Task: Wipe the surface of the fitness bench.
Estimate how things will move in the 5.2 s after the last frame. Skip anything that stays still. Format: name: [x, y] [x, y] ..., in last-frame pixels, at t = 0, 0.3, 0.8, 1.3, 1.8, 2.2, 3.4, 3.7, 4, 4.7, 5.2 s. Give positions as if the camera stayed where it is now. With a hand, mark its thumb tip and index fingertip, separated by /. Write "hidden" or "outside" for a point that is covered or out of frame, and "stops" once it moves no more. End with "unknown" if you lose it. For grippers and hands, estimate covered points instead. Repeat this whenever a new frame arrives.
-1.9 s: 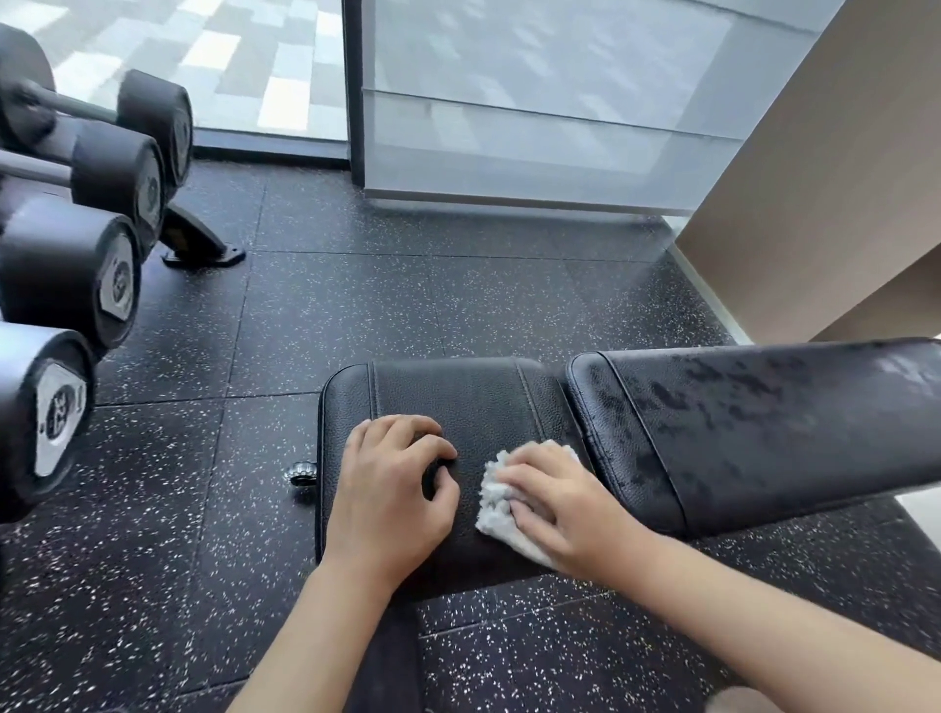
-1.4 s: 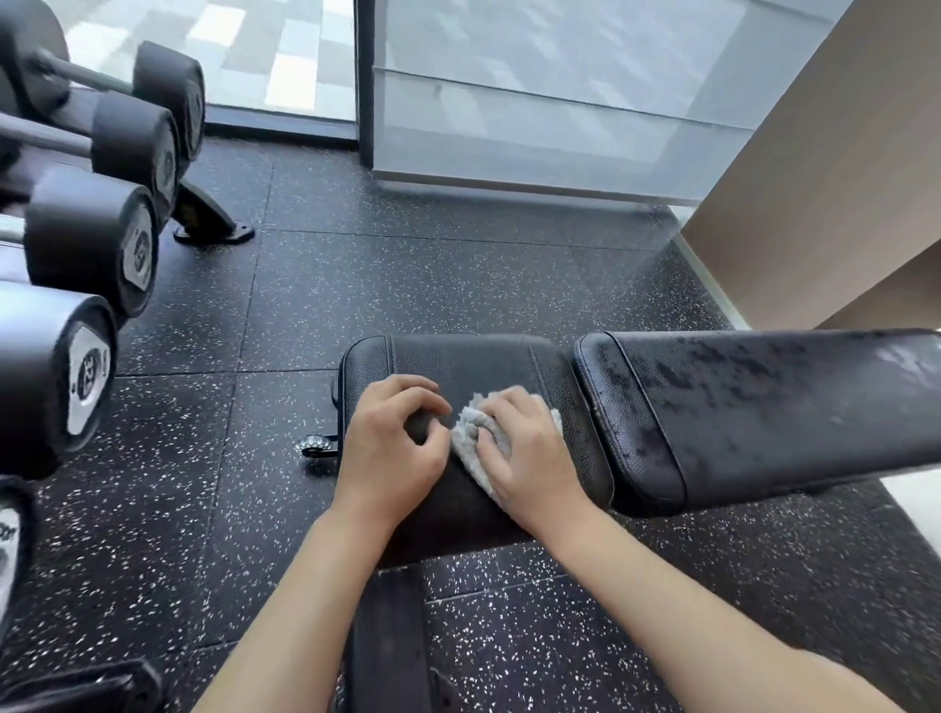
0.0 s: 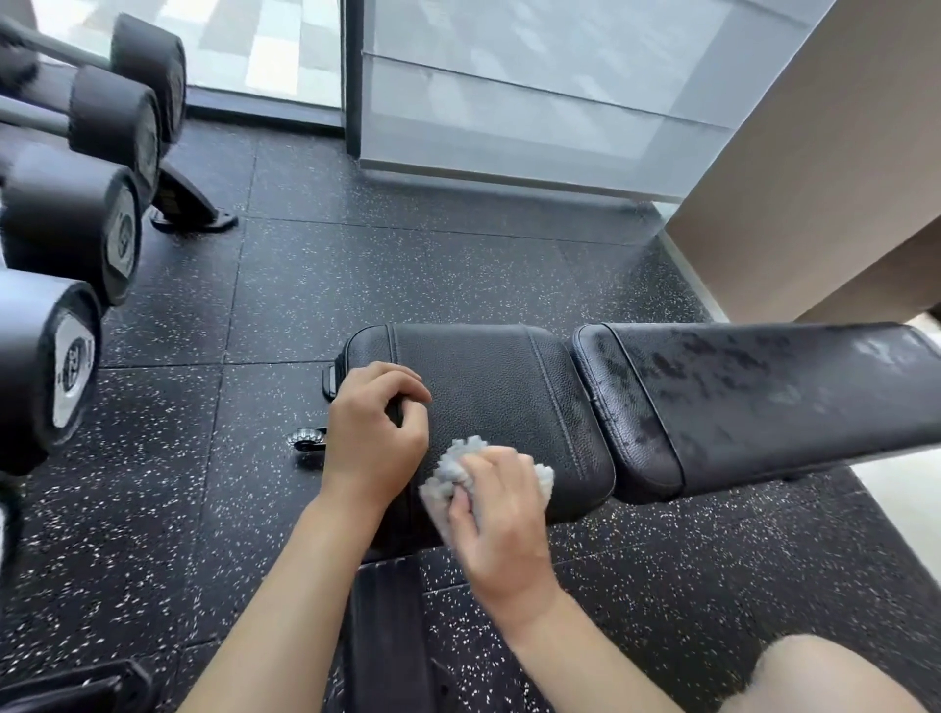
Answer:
small white cleaning cloth: [470, 479] [474, 449] [513, 459] [462, 376] [468, 392] [421, 449] [428, 373] [544, 475] [573, 428] [580, 435] [557, 412]
left hand: [404, 401]/[426, 405] [401, 399]/[421, 400] [403, 396]/[422, 400] [396, 398]/[418, 394] [394, 396]/[413, 394] [360, 397]/[372, 385] [376, 406]/[389, 396] [438, 413]/[453, 404] [518, 444]/[529, 437] [518, 439]/[527, 431] [514, 446]/[527, 441]
right hand: [461, 485]/[455, 466] [469, 443]/[466, 425] [487, 481]/[486, 426] [442, 377]/[447, 347] [468, 395]/[462, 378] [418, 461]/[405, 439] [426, 375]/[417, 352] [545, 496]/[525, 464] [574, 438]/[558, 419] [583, 443]/[569, 426] [554, 419]/[539, 400]

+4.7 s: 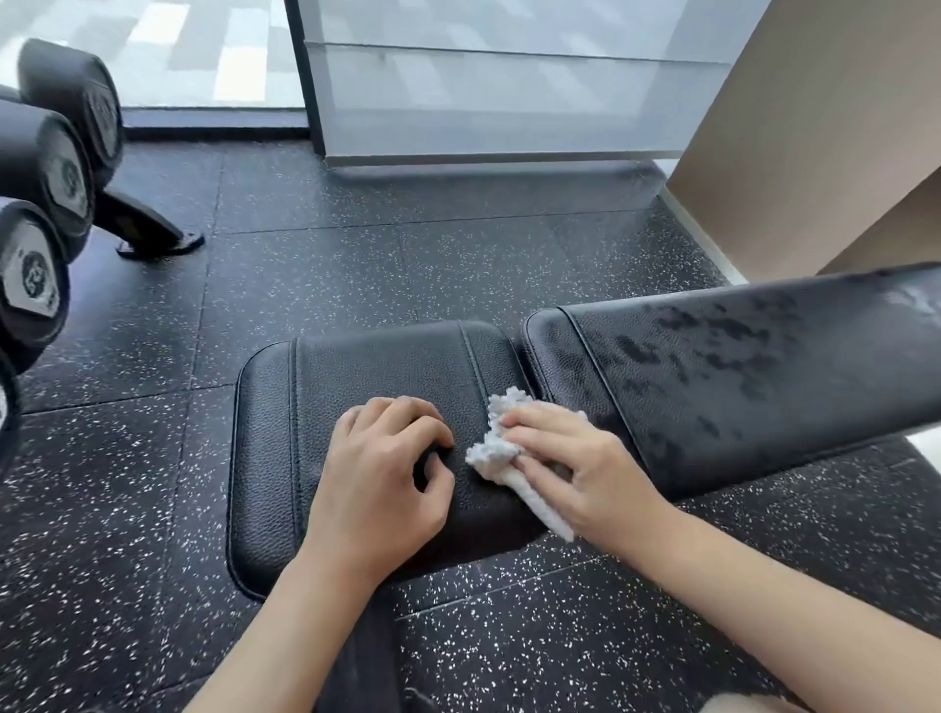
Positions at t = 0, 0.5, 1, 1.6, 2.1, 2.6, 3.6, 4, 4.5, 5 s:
small white cleaning cloth: [513, 448] [481, 424] [354, 358] [295, 503] [215, 486] [421, 383] [450, 328] [608, 463] [539, 335] [623, 441]
left hand: [434, 461]/[444, 451] [429, 470]/[442, 464] [285, 448]/[286, 433] [174, 450]/[182, 439] [164, 411]/[185, 399] [290, 391]/[308, 380] [430, 407]/[443, 384] [508, 432]/[518, 393] [542, 442]/[544, 413] [536, 441]/[538, 416]
right hand: [517, 458]/[500, 438] [478, 433]/[460, 412] [348, 351]/[341, 335] [291, 510]/[274, 489] [203, 535]/[216, 539] [424, 387]/[417, 363] [454, 322]/[445, 313] [611, 499]/[592, 483] [545, 324]/[534, 334] [622, 446]/[605, 432]

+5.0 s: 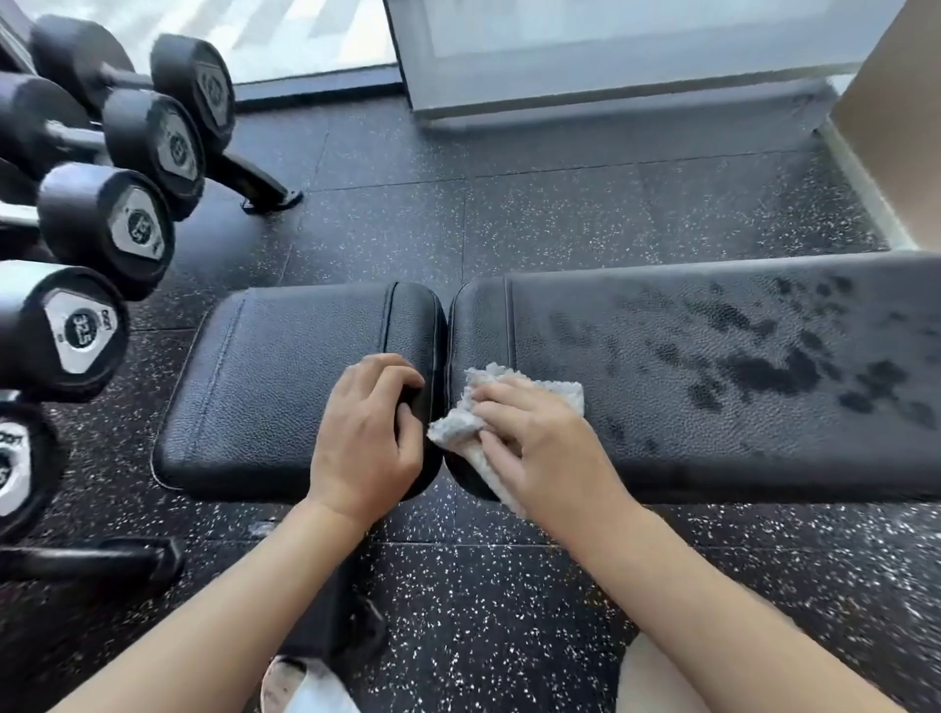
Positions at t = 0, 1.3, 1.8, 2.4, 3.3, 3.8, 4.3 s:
small white cleaning cloth: [493, 425] [529, 328] [537, 437] [525, 400] [630, 323] [632, 373] [579, 391]
left hand: [402, 409]/[415, 385] [477, 356]/[487, 339] [481, 362]/[487, 341] [474, 364]/[479, 344] [506, 367]/[500, 336] stops
right hand: [487, 430]/[474, 413] [532, 331]/[524, 311] [528, 448]/[520, 414] [517, 412]/[506, 382] [636, 321]/[638, 311] [631, 375]/[633, 355] [571, 400]/[562, 376]

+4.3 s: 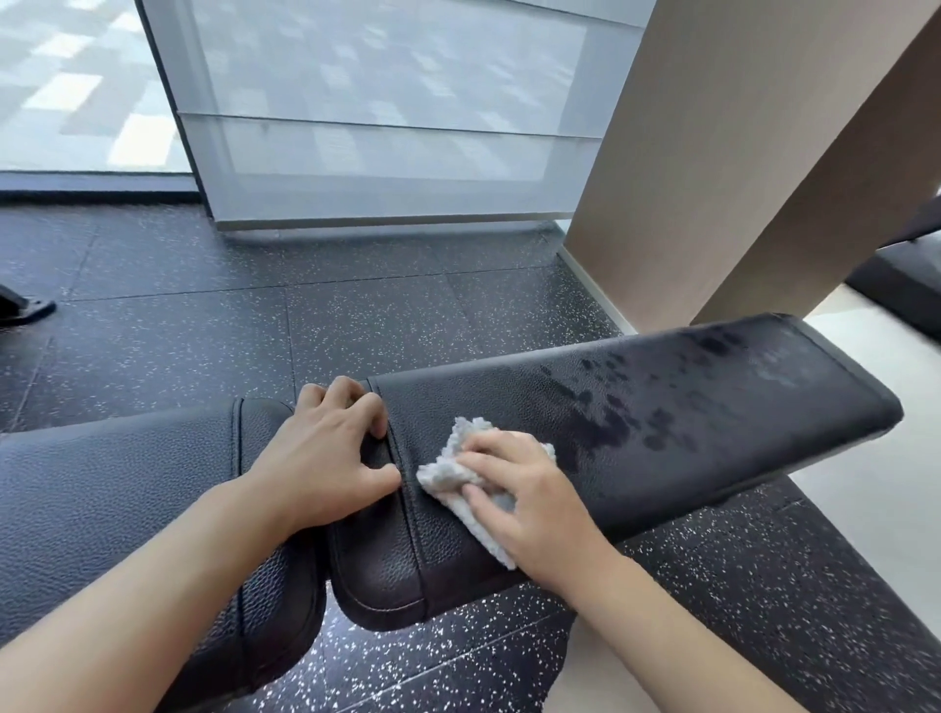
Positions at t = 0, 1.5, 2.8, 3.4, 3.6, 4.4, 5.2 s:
small white cleaning cloth: [470, 478] [579, 470] [647, 466] [519, 498] [555, 482] [641, 428] [665, 465]
left hand: [398, 470]/[377, 441] [452, 447]/[457, 419] [449, 446]/[461, 417] [447, 445]/[460, 415] [449, 445]/[461, 416] [576, 437]/[585, 420] [571, 434]/[583, 421]
right hand: [465, 489]/[452, 467] [579, 473]/[566, 454] [645, 464]/[634, 448] [517, 507]/[503, 487] [556, 488]/[540, 469] [641, 436]/[624, 418] [669, 475]/[645, 456]

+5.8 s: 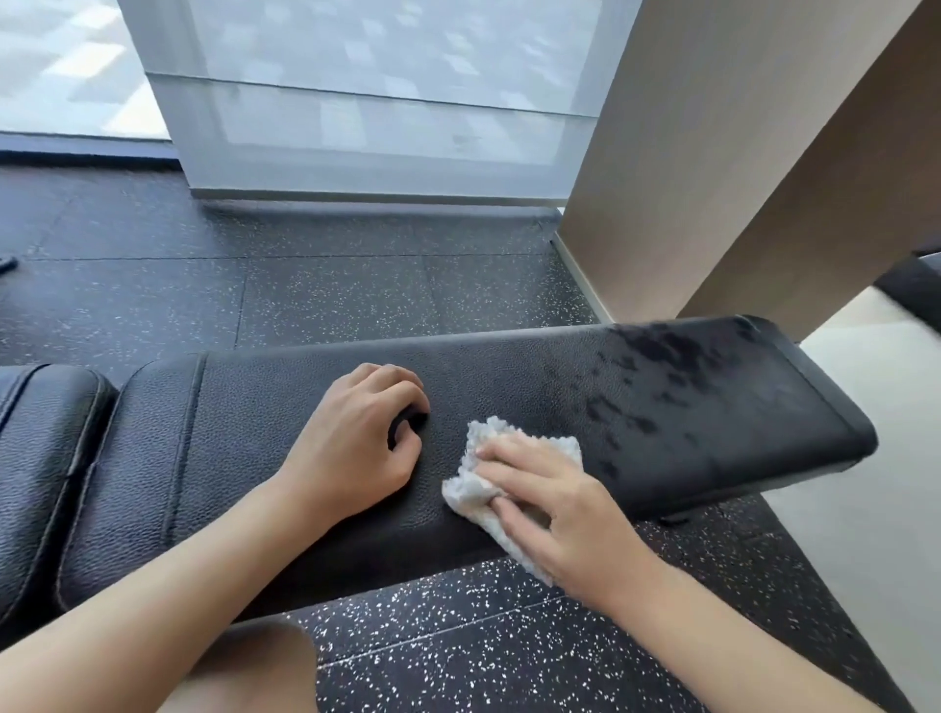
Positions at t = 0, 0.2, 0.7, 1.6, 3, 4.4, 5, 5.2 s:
small white cleaning cloth: [500, 484] [565, 468] [499, 490] [664, 447] [621, 462] [623, 454] [636, 445] [646, 402]
left hand: [402, 430]/[420, 417] [405, 432]/[421, 418] [393, 423]/[415, 418] [510, 428]/[535, 421] [504, 417]/[516, 404] [502, 422]/[512, 419] stops
right hand: [495, 497]/[472, 471] [564, 472]/[542, 448] [498, 502]/[474, 477] [665, 448]/[653, 426] [616, 471]/[598, 436] [624, 455]/[605, 425] [639, 446]/[633, 426] [647, 397]/[650, 383]

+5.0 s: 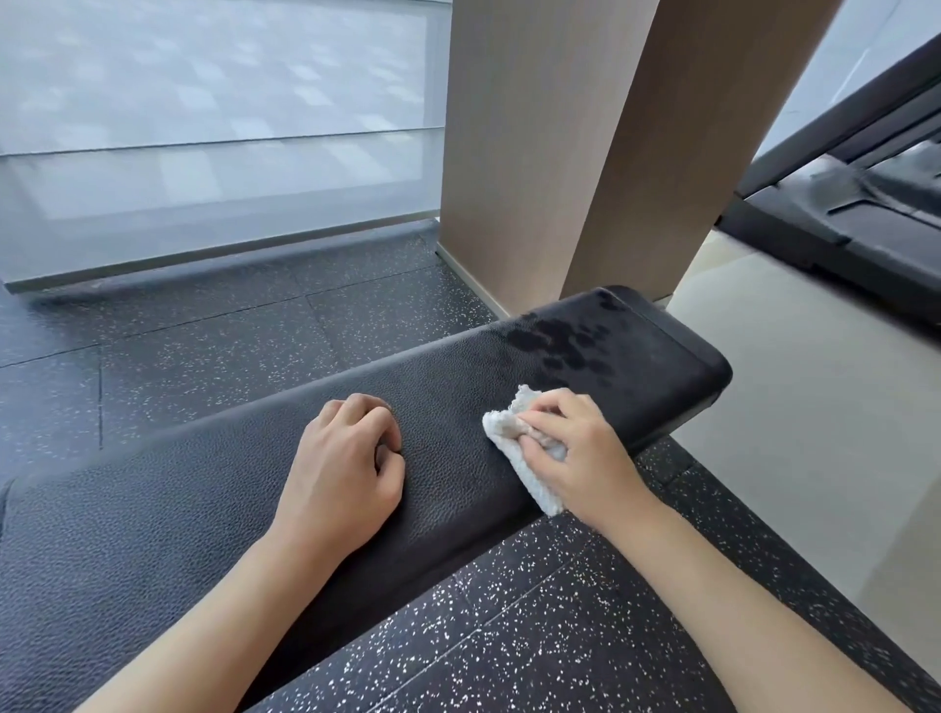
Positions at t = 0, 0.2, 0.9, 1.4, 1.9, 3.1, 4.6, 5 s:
small white cleaning cloth: [522, 440] [525, 394] [507, 440] [567, 413] [586, 419] [538, 392] [469, 351] [477, 420]
left hand: [384, 457]/[390, 455] [387, 458]/[392, 456] [386, 459]/[392, 457] [387, 458]/[391, 455] [384, 458]/[387, 455] [400, 442]/[408, 428] [386, 358]/[401, 357] [387, 364]/[399, 361]
right hand: [524, 440]/[515, 422] [524, 389]/[525, 375] [504, 433]/[496, 418] [573, 413]/[566, 400] [592, 418]/[587, 406] [542, 388]/[536, 382] [469, 342]/[459, 336] [478, 420]/[461, 411]

